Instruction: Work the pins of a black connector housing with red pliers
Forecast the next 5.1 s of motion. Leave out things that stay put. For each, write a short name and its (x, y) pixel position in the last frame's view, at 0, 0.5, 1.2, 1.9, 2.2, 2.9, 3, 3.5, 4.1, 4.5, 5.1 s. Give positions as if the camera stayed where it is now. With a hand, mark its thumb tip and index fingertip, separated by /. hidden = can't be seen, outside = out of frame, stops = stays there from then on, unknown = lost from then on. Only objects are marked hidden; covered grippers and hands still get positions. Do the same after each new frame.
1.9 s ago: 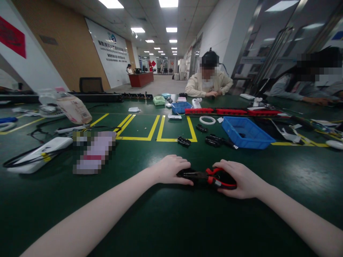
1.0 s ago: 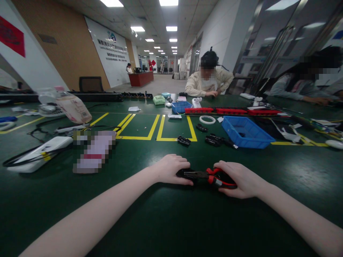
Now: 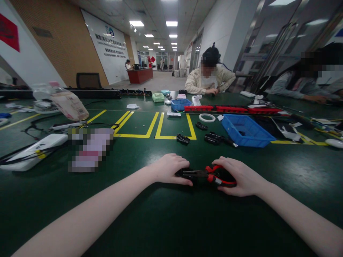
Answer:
right hand: (221, 185)/(212, 165) (220, 186)/(211, 166) (220, 187)/(211, 166) (219, 191)/(210, 170) (221, 188)/(212, 168) (219, 190)/(211, 170) (220, 189)/(212, 169) (219, 190)/(211, 172) (219, 189)/(211, 170) stops

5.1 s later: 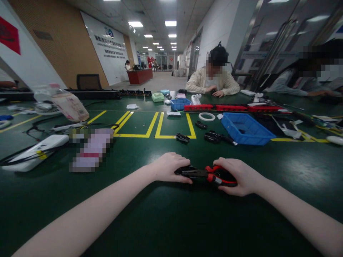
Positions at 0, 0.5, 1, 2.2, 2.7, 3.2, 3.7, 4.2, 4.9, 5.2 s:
red and black needle-nose pliers: (210, 174) (211, 174) (208, 168) (206, 167) (206, 167) (206, 167) (208, 161) (234, 151) (212, 149) (202, 155)
black connector housing: (184, 171) (185, 172) (183, 163) (182, 158) (183, 156) (183, 157) (183, 158) (184, 160) stops
left hand: (192, 185)/(184, 172) (193, 185)/(183, 172) (192, 171)/(181, 165) (186, 163)/(187, 148) (187, 162)/(180, 159) (189, 162)/(179, 160) (190, 164)/(180, 161) (190, 165)/(180, 162) (189, 169)/(181, 164) (190, 169)/(182, 163)
right hand: (220, 187)/(211, 167) (221, 183)/(213, 165) (218, 179)/(213, 161) (215, 180)/(213, 163) (213, 180)/(212, 162) (212, 181)/(211, 164) (214, 175)/(213, 159) (232, 167)/(216, 153) (205, 152)/(204, 153) (196, 158)/(202, 160)

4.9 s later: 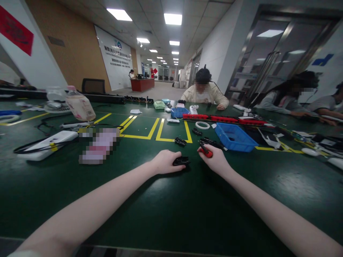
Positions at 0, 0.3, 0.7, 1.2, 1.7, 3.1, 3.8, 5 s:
red and black needle-nose pliers: (205, 150) (197, 155) (193, 162) stops
left hand: (185, 167)/(178, 162) (186, 167)/(179, 162) (186, 171)/(179, 165) (187, 173)/(180, 165) (188, 173)/(179, 165) (186, 168)/(192, 158) (186, 170)/(188, 161) (187, 171)/(178, 166)
right hand: (199, 152)/(199, 153) (191, 157)/(197, 159) (194, 155)/(195, 160) (193, 157)/(195, 162) (193, 157)/(196, 164) (192, 157)/(196, 163) (192, 156)/(195, 161) (194, 154)/(195, 160)

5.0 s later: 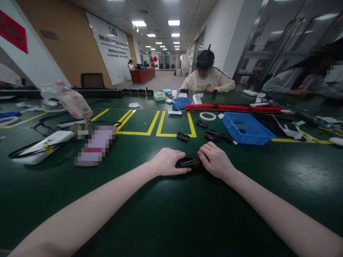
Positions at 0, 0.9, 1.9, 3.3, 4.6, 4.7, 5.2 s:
left hand: (190, 170)/(180, 164) (189, 172)/(181, 165) (190, 172)/(181, 164) (188, 181)/(190, 156) (191, 171)/(183, 156) (191, 170)/(183, 156) (192, 173)/(184, 157)

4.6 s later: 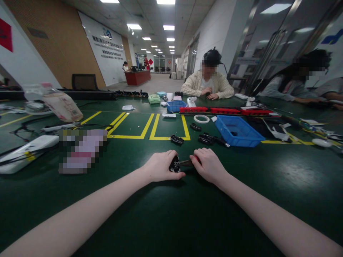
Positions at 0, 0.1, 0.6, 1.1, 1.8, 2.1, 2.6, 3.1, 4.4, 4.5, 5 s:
red and black needle-nose pliers: (190, 161) (191, 162) (190, 165) (190, 165) (191, 164) (191, 163) (194, 163) (194, 163) (198, 161) (198, 161) (203, 161)
left hand: (185, 175)/(177, 160) (185, 174)/(177, 160) (185, 178)/(178, 160) (181, 178)/(185, 157) (180, 176)/(186, 156) (182, 176)/(185, 155) (178, 170)/(187, 156) (177, 170)/(186, 156) (179, 169)/(184, 160) stops
right hand: (190, 156)/(195, 162) (191, 155)/(195, 162) (189, 157)/(194, 164) (189, 157)/(194, 165) (191, 156)/(195, 163) (193, 155)/(195, 160) (193, 152)/(195, 159) (194, 157)/(196, 157) (199, 168)/(195, 153) (199, 170)/(197, 155) (202, 167)/(201, 155)

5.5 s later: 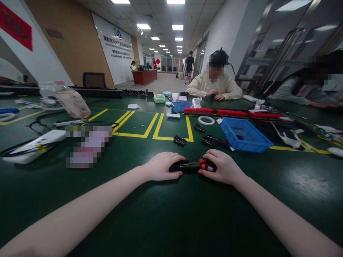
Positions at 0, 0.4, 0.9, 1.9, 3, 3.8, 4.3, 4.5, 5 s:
red and black needle-nose pliers: (202, 165) (202, 165) (202, 165) (202, 165) (201, 166) (205, 162) (208, 165) (205, 169) (208, 169)
right hand: (200, 171)/(203, 162) (200, 170)/(204, 163) (200, 170)/(202, 160) (199, 170)/(203, 162) (200, 170)/(201, 162) (201, 167)/(204, 159) (206, 172)/(209, 159) (203, 176)/(207, 162) (206, 174)/(209, 165)

